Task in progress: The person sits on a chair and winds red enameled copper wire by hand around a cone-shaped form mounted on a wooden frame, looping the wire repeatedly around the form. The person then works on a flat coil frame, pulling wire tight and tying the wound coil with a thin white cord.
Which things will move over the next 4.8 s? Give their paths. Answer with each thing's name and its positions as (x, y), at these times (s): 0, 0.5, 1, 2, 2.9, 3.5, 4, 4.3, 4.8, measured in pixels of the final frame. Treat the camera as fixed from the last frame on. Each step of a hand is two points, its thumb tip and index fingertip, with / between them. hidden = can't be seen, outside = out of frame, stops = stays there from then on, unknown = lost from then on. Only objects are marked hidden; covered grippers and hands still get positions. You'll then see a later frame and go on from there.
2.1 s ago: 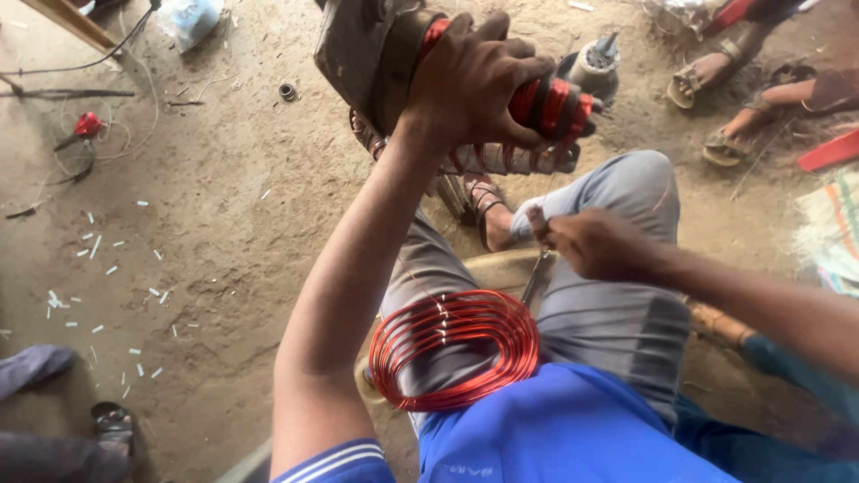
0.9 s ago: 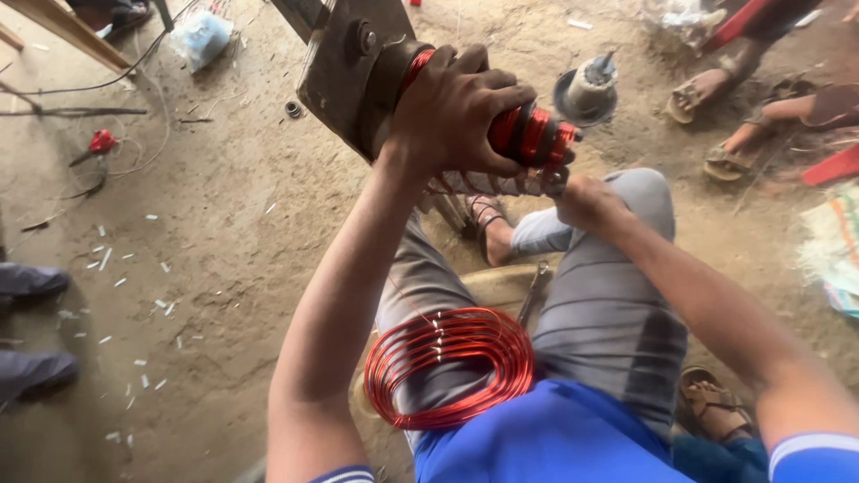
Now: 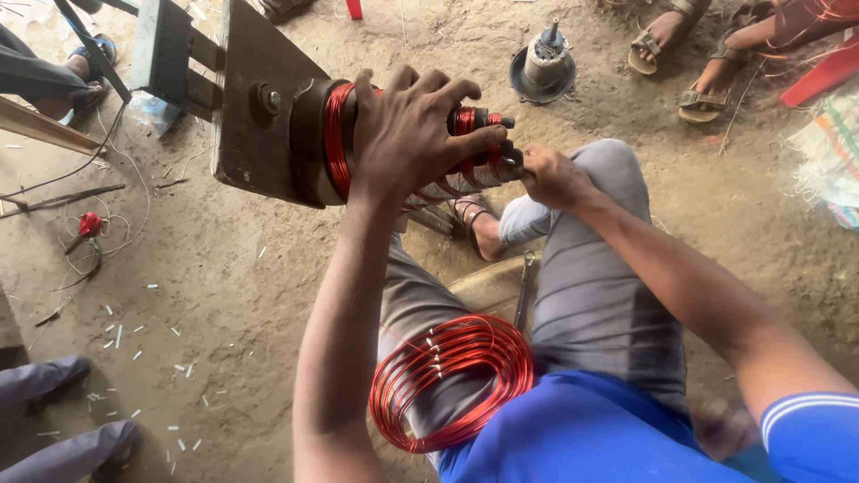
wooden winding frame with red copper wire: (336, 137) (334, 127) (352, 110) (379, 107) (369, 109) (362, 114) (374, 116) (365, 119) (361, 117)
small brown rag: (526, 166) (529, 172) (527, 170) hidden (531, 198) (529, 145) (525, 57) (530, 179) (516, 201)
left hand: (508, 141)/(468, 100) (501, 133)/(488, 92) (513, 151)/(477, 75) (521, 147)/(512, 72) (511, 133)/(489, 78) (515, 153)/(479, 84) (497, 139)/(485, 84) (511, 157)/(488, 82) (491, 138)/(472, 79)
right hand: (521, 169)/(516, 167) (526, 164)/(527, 164) (523, 167)/(523, 171) (533, 168)/(532, 166) (537, 208)/(529, 197) (542, 142)/(547, 137) (565, 65)/(551, 86) (528, 181)/(523, 178) (540, 206)/(535, 204)

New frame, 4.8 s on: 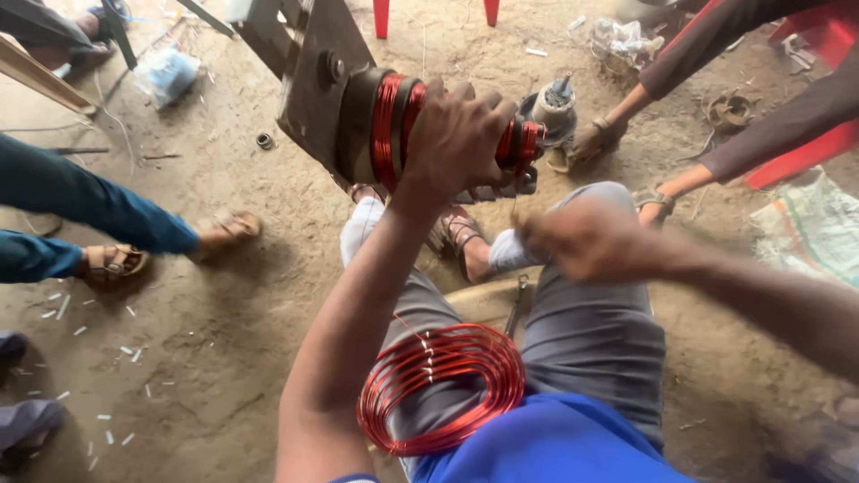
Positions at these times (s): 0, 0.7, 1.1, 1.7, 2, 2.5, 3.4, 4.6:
wooden winding frame with red copper wire: (392, 126) (351, 172) (370, 212) (350, 235) (345, 232) (372, 250) (369, 235) (373, 259)
left hand: (508, 167)/(501, 112) (518, 215)/(503, 140) (520, 199)/(514, 164) (499, 228)/(485, 172) (496, 231)/(480, 174) (347, 264)/(301, 229) (263, 230)/(237, 203) (251, 221)/(234, 191)
right hand: (545, 236)/(540, 234) (490, 210)/(475, 204) (470, 207)/(459, 196) (444, 241)/(437, 231) (438, 233)/(431, 227) (422, 198)/(412, 210) (546, 245)/(533, 259) (568, 192)/(577, 201)

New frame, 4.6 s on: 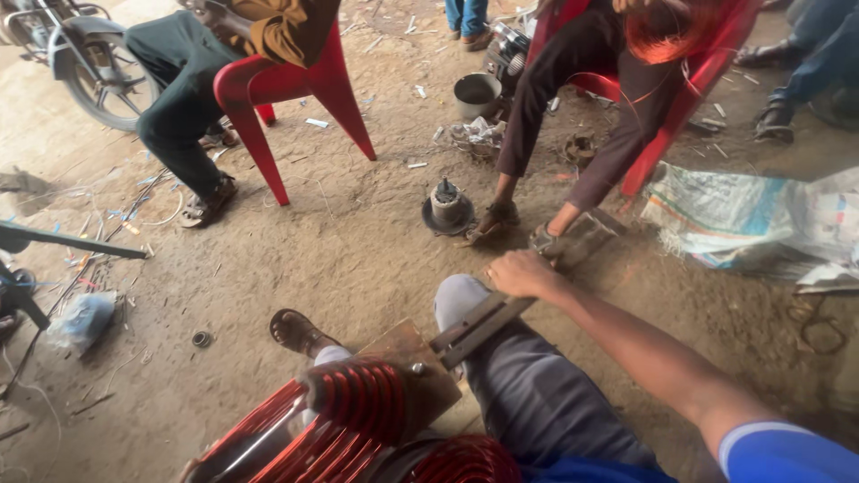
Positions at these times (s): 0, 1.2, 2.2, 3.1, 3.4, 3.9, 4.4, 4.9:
wooden winding frame with red copper wire: (336, 416) (369, 385) (357, 396) (371, 392) (376, 387) (363, 396) (353, 403) (367, 394)
small brown rag: hidden hidden (375, 290) (402, 298) (404, 306) (419, 307) (406, 313) (387, 322)
left hand: (196, 443)/(171, 419) (273, 417)/(239, 397) (302, 427)/(263, 405) (306, 374)/(297, 360) (340, 386)/(299, 355) (354, 380)/(313, 364) (338, 377)/(304, 370) (334, 377)/(306, 363)
right hand: (483, 270)/(495, 273) (496, 232)/(506, 230) (382, 299)/(389, 298) (407, 314)/(406, 309) (407, 312)/(401, 310) (421, 312)/(414, 310) (419, 370)/(401, 364) (536, 130)/(550, 74)

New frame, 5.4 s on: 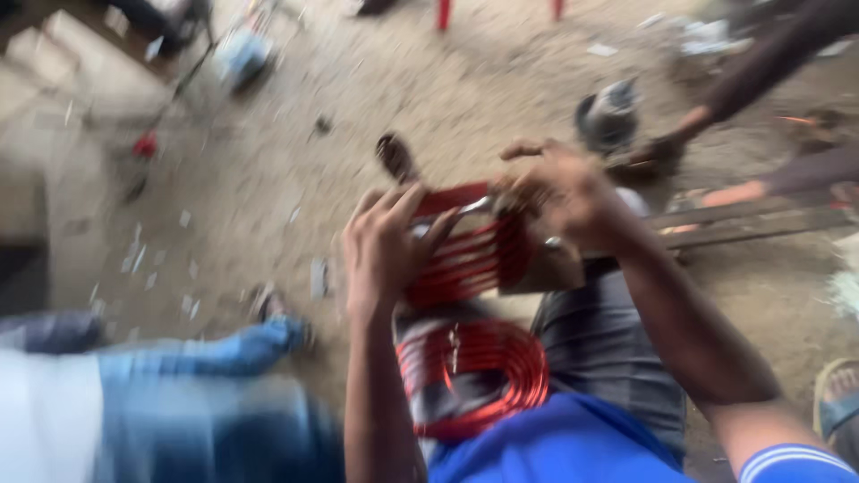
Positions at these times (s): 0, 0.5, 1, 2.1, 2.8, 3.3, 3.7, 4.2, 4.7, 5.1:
small brown rag: (507, 188) (541, 170) (536, 173) (546, 175) hidden hidden hidden hidden hidden hidden
left hand: (452, 214)/(427, 189) (440, 206)/(432, 188) (362, 230)/(379, 199) (467, 209)/(419, 191) (471, 205)/(421, 185) (460, 195)/(426, 181) (461, 197)/(427, 182) (459, 191)/(426, 176) (442, 198)/(428, 194) (432, 187)/(427, 190)
right hand: (517, 182)/(510, 179) (555, 162)/(543, 173) (550, 162)/(540, 181) (561, 179)/(544, 181) (568, 381)/(569, 359) outside/(589, 454) outside/(754, 481) (524, 221)/(498, 193) (595, 377)/(545, 333) (572, 333)/(582, 315)

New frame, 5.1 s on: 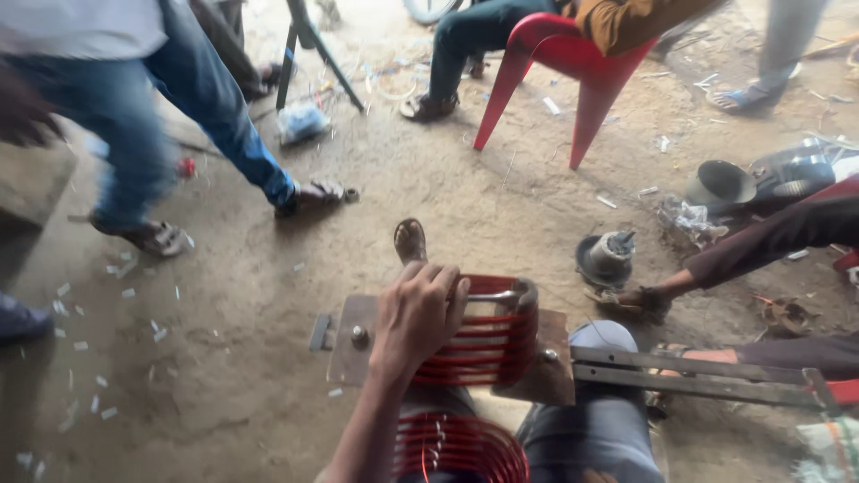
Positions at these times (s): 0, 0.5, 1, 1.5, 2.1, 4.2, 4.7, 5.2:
left hand: (462, 280)/(456, 281) (455, 279)/(451, 274) (459, 280)/(454, 276) (461, 285)/(452, 263) (459, 286)/(468, 276) outside/(381, 482) outside outside
right hand: (550, 462)/(562, 444) (561, 408)/(571, 384) (537, 301)/(549, 311) (548, 287)/(562, 303) (546, 308)/(563, 319) unknown

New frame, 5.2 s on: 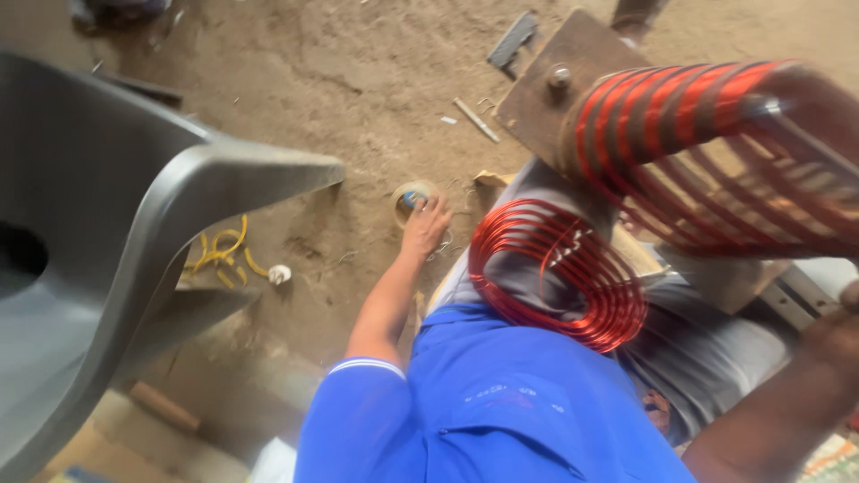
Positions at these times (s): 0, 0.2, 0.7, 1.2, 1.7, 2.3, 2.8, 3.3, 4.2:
wooden winding frame with red copper wire: hidden (714, 181) (712, 179) (692, 168) (696, 156) (642, 202) (645, 220) (635, 228) (628, 189)
thin white cord: (442, 244) (437, 246) (428, 203) (414, 142) (392, 47) (421, 72) (566, 72) (564, 98) hidden
left hand: (447, 220)/(448, 215) (448, 215)/(447, 212) (468, 155)/(466, 145) outside outside outside (618, 133)/(660, 129) (602, 149)/(628, 153) unknown

